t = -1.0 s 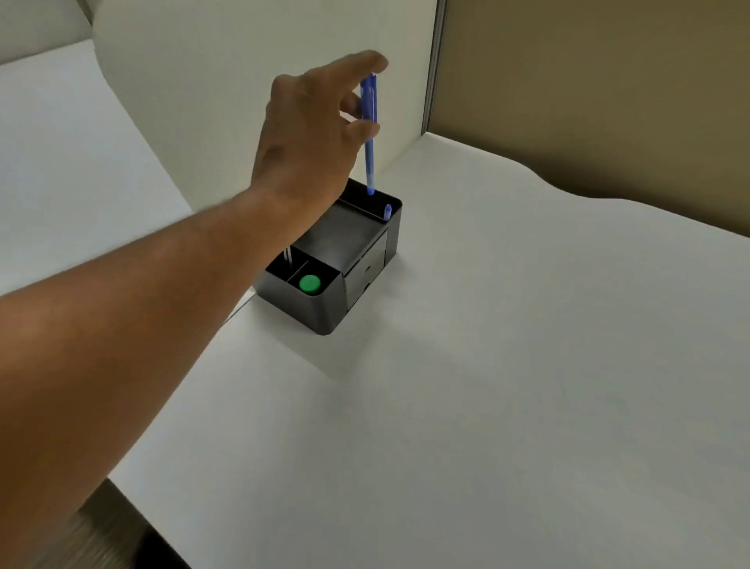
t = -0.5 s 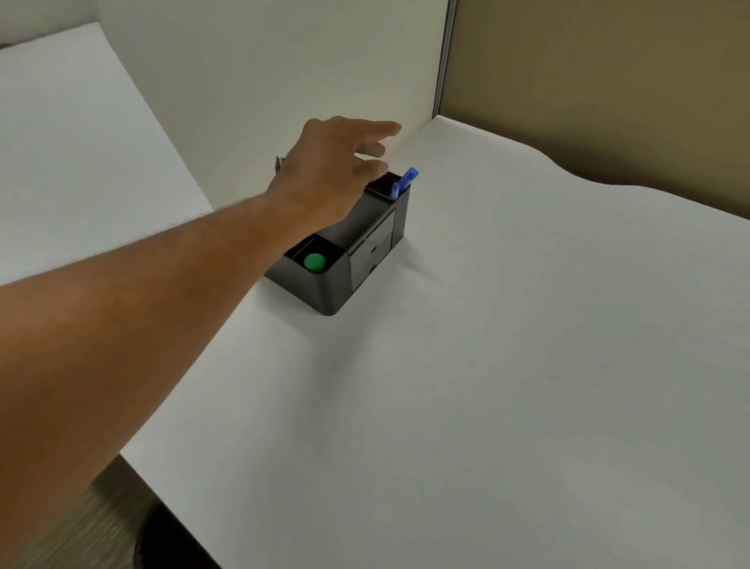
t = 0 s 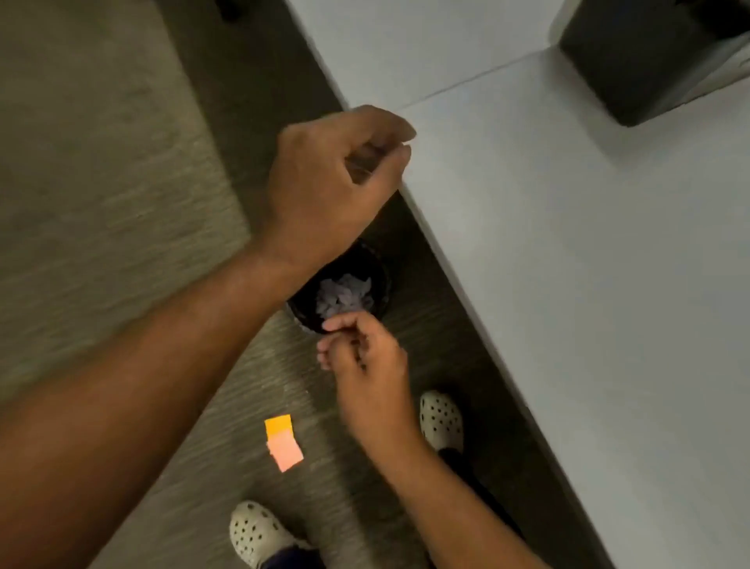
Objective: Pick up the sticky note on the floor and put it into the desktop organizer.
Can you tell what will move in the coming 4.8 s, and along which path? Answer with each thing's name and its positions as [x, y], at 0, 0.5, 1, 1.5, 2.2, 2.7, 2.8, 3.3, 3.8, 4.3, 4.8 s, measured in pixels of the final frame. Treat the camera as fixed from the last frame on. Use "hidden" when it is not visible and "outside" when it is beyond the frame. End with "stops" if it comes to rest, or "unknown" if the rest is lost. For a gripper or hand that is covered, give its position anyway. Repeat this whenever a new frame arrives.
pink and orange sticky notes: [282, 443] [282, 443] [282, 443] [277, 449] [187, 369] [220, 72] outside outside outside outside outside

